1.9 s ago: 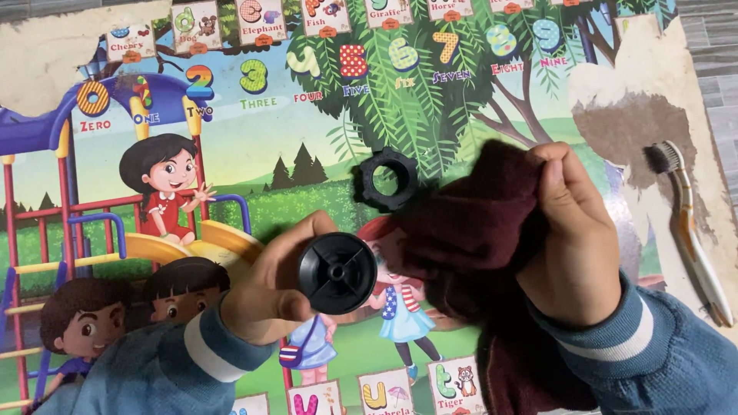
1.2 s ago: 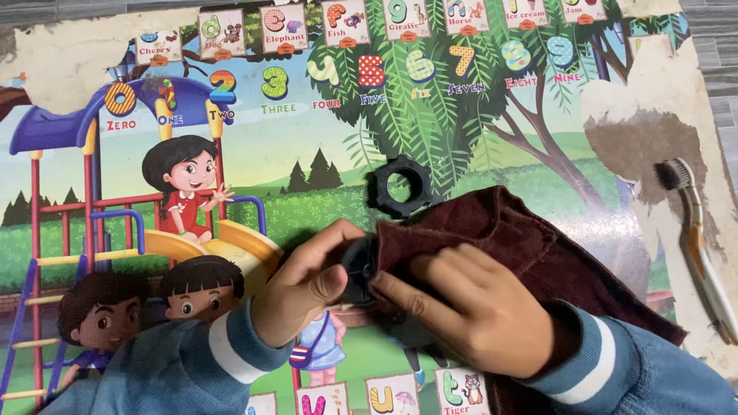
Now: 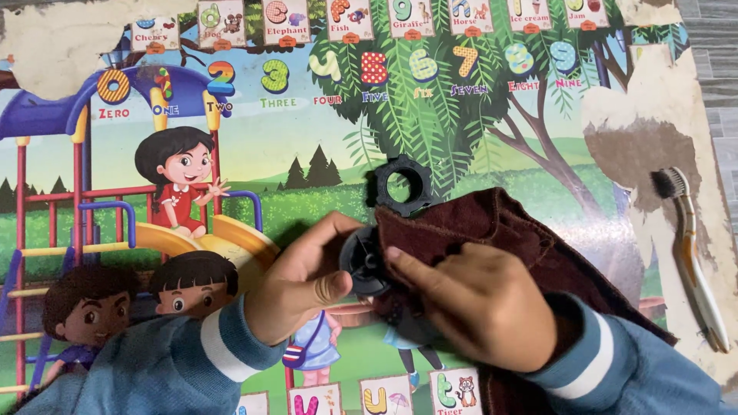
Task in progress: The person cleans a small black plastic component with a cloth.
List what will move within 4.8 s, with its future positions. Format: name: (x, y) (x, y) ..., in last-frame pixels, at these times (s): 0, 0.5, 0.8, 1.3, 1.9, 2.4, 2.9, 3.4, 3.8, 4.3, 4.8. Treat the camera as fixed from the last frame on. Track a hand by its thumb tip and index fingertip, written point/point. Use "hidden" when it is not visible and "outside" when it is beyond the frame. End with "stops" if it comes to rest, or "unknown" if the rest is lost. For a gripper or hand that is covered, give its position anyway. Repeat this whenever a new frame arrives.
round black plastic cap: (367, 262) (359, 259) (358, 256) (360, 265) (359, 265) (354, 260) (353, 256) (377, 291) (392, 305) (382, 296) (389, 297)
maroon cloth: (502, 259) (498, 255) (499, 260) (499, 261) (499, 259) (494, 259) (490, 271) (494, 256) (501, 257) stops
left hand: (351, 281)/(373, 240) (343, 269)/(362, 242) (352, 296)/(351, 237) (375, 315)/(339, 254) (364, 315)/(338, 253) (363, 313)/(345, 246) (334, 291)/(345, 238) (369, 343)/(369, 270) (383, 352)/(391, 288) (367, 282)/(395, 270) (378, 307)/(401, 267)
right hand: (432, 302)/(398, 252) (422, 291)/(383, 245) (431, 321)/(383, 281) (411, 326)/(376, 274) (412, 323)/(376, 271) (417, 326)/(371, 275) (480, 269)/(425, 234) (430, 305)/(399, 288) (412, 310)/(419, 302) (412, 293)/(423, 260) (411, 291)/(417, 262)

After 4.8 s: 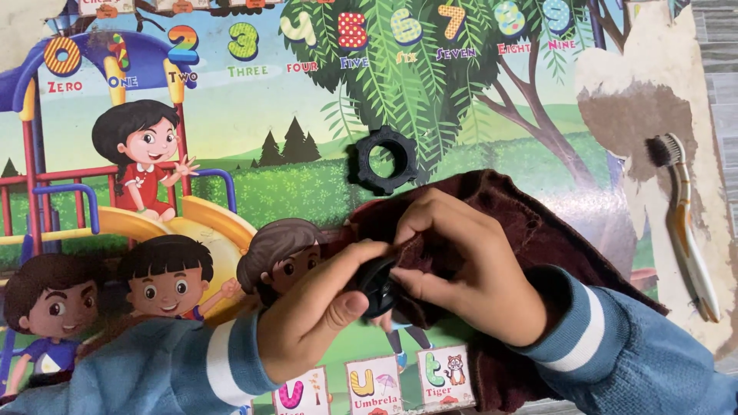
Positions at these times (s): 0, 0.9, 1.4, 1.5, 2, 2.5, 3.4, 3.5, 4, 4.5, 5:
round black plastic cap: (375, 285) (373, 294) (373, 290) (372, 291) (385, 305) (377, 256) (374, 276) (375, 268) (373, 264) (390, 215) (610, 287)
maroon cloth: (498, 244) (493, 243) (495, 245) (496, 246) (495, 243) (487, 245) (486, 250) (486, 251) (479, 261) (534, 336) (543, 362)
left hand: (362, 298)/(387, 252) (357, 290)/(383, 267) (348, 280)/(396, 261) (349, 281)/(394, 263) (370, 300)/(393, 285) (358, 270)/(363, 247) (363, 288)/(351, 307) (363, 281)/(352, 301) (362, 276)/(370, 294) (357, 247)/(378, 235) (441, 314)/(450, 301)
right hand: (398, 279)/(404, 247) (404, 297)/(423, 286) (405, 280)/(430, 295) (401, 287)/(427, 300) (422, 322)/(438, 300) (407, 276)/(421, 265) (414, 282)/(386, 245) (420, 280)/(381, 241) (402, 262)/(425, 217) (445, 230)/(438, 171) (582, 345)/(705, 204)

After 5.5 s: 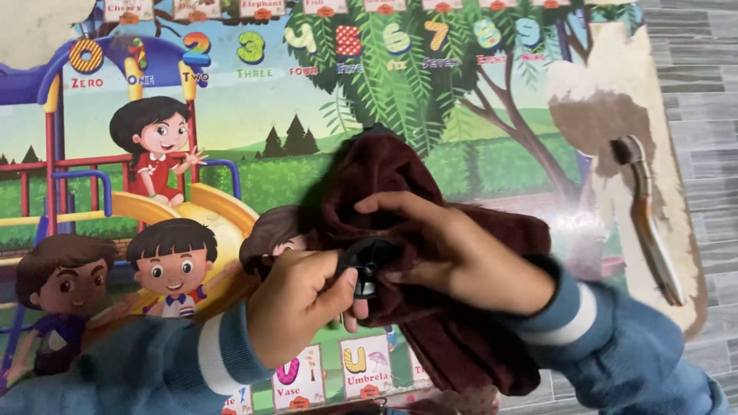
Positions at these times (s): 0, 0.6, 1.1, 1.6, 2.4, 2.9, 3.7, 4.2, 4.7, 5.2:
round black plastic cap: (369, 265) (366, 278) (364, 276) (367, 284) (367, 289) (366, 266) (356, 260) (378, 284) (357, 257) (364, 283)
left hand: (353, 281)/(351, 299) (358, 290)/(349, 304) (358, 286)/(358, 295) (357, 289)/(340, 294) (360, 294)/(353, 289) (354, 288)/(356, 247) (348, 269)/(349, 245) (346, 271)/(352, 241) (337, 271)/(329, 234) (352, 304)/(368, 290)
right hand: (411, 280)/(366, 206) (407, 278)/(403, 232) (387, 278)/(362, 240) (401, 282)/(382, 247) (407, 299)/(388, 254) (391, 269)/(409, 265) (394, 277)/(386, 230) (412, 292)/(433, 270) (416, 281)/(401, 229) (383, 291)/(385, 258)

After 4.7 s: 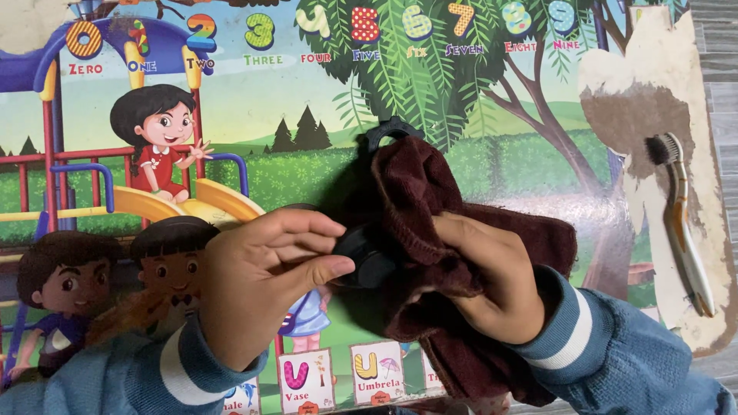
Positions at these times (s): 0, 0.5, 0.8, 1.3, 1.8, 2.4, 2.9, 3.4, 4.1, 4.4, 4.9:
round black plastic cap: (367, 258) (374, 288) (379, 307) (374, 297) (369, 288) (377, 278) (369, 272) (376, 277) (386, 285) (385, 274) (407, 291)
left hand: (345, 272)/(336, 232) (361, 308)/(378, 295) (363, 308)/(369, 296) (370, 305)/(369, 294) (376, 294)/(364, 284) (361, 285)/(352, 275) (349, 279)/(341, 262) (381, 304)/(355, 298) (372, 286)/(361, 285) (363, 271)/(358, 269) (385, 304)/(366, 304)
right hand: (430, 287)/(416, 230) (395, 296)/(397, 261) (407, 294)/(392, 279) (386, 318)/(399, 283) (419, 287)/(397, 258) (414, 283)/(406, 257) (414, 289)/(393, 253) (393, 302)/(412, 280) (402, 296)/(424, 260) (405, 301)/(400, 234) (399, 319)/(409, 255)

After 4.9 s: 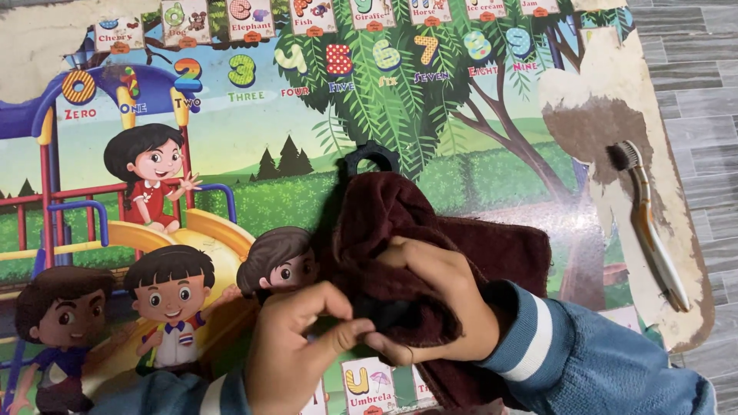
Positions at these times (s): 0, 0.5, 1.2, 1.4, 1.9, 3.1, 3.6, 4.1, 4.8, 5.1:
round black plastic cap: (383, 314) (361, 306) (357, 308) (355, 308) (294, 248) outside outside outside hidden hidden
black notched plastic ring: (368, 164) (368, 164) (368, 164) (368, 164) (368, 164) (368, 164) (368, 164) (368, 164) (368, 164) (337, 178)
maroon cloth: (424, 265) (421, 267) (422, 270) (422, 269) (422, 277) hidden hidden (407, 232) (383, 299) (400, 296)
left hand: (366, 329)/(347, 330) (348, 310)/(335, 308) (363, 328)/(344, 325) (352, 317)/(339, 313) (253, 263)/(260, 266) outside outside outside (310, 191)/(337, 158) (341, 179)/(352, 153)
right hand: (374, 341)/(379, 278) (379, 310)/(364, 263) (372, 328)/(398, 321) (380, 302)/(388, 294) (386, 282)/(404, 291) unknown

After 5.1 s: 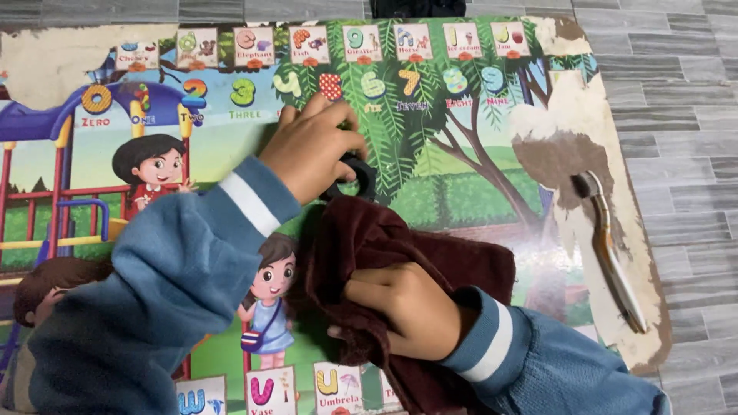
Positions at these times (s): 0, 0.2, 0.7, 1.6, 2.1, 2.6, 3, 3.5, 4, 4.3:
black notched plastic ring: (349, 180) (329, 155) (333, 262) (345, 294) (352, 299) (350, 282) (346, 291) (340, 276) (336, 266) (334, 259)
maroon cloth: (401, 282) (396, 279) (427, 258) (396, 271) (403, 278) (402, 280) (399, 273) (400, 277) (395, 273) (402, 275)
left hand: (352, 181)/(364, 158) (329, 146)/(337, 126) (320, 275)/(348, 264) (345, 300)/(345, 280) (352, 315)/(347, 285) (344, 300)/(340, 274) (344, 314)/(341, 277) (338, 294)/(334, 270) (342, 334)/(355, 318) (334, 311)/(326, 305)
right hand: (351, 334)/(352, 311) (354, 324)/(378, 313) (464, 274)/(441, 211) (374, 309)/(359, 268) (372, 302)/(368, 277) (372, 314)/(367, 258) (374, 306)/(361, 266) (374, 302)/(353, 254) (370, 308)/(374, 265) (382, 296)/(362, 285)

